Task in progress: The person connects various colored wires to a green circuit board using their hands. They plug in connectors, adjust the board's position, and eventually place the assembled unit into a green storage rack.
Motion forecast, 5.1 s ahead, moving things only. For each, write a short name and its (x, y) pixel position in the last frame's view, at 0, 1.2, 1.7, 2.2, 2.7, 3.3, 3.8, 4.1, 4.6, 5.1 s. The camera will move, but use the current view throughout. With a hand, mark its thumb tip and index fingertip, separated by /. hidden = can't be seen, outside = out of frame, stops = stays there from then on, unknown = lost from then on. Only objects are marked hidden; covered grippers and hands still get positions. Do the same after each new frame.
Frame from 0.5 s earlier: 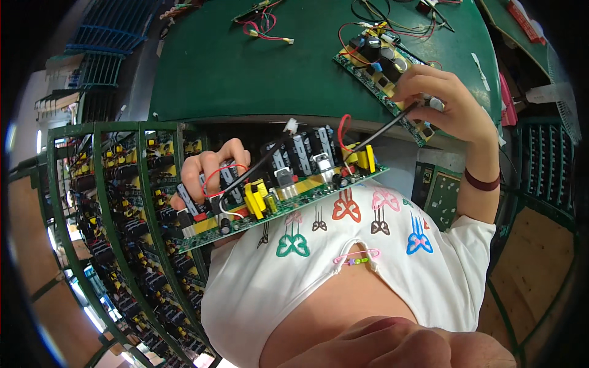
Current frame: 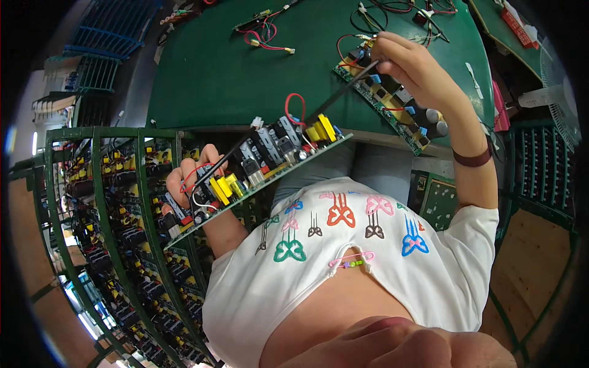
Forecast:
green circuit board with capacitors and wires: (256, 175) (193, 134) (128, 207) (96, 334) (80, 306) (94, 303) (97, 303) (96, 304) (92, 295) (85, 282)
green circuit board with capacitors and wires: (387, 97) (379, 92) (364, 89) (292, 64) (64, 264) (77, 271) (74, 261) (71, 249) stops
left hand: (166, 216)/(188, 206) (139, 189)/(139, 165) (132, 259)/(120, 242) (91, 367)/(73, 351) (77, 306)/(77, 309) (91, 295)/(91, 301) (99, 303)/(92, 301) (99, 305)/(92, 301) (98, 299)/(93, 300) (96, 290)/(88, 288)
right hand: (374, 69)/(375, 58) (431, 144)/(399, 110) (408, 127)/(393, 102) (394, 139)/(366, 57) (79, 214)/(45, 232) (83, 264)/(68, 258) (80, 252)/(67, 252) (73, 239)/(62, 235) (70, 200)/(67, 195) (86, 192)/(68, 203)

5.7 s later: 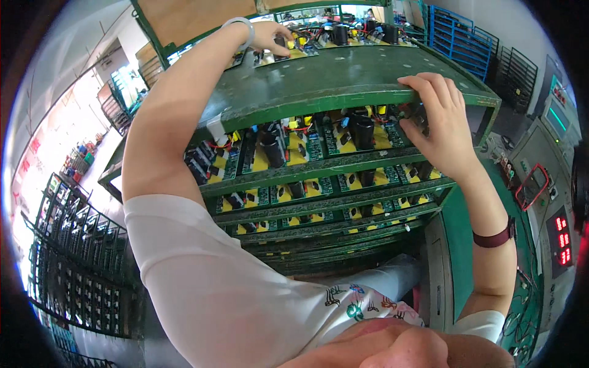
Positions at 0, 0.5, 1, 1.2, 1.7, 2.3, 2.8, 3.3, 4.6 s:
left hand: (289, 54)/(287, 42) (277, 50)/(278, 41) (277, 1)/outside outside (480, 263)/(481, 284) (340, 30)/(346, 21) (337, 43)/(332, 31) (333, 45)/(324, 35) (339, 24)/(335, 13)
right hand: (412, 119)/(407, 82) (411, 120)/(406, 80) (447, 212)/(450, 187) (428, 302)/(431, 296) (396, 352)/(403, 349) (384, 319)/(386, 318) unknown

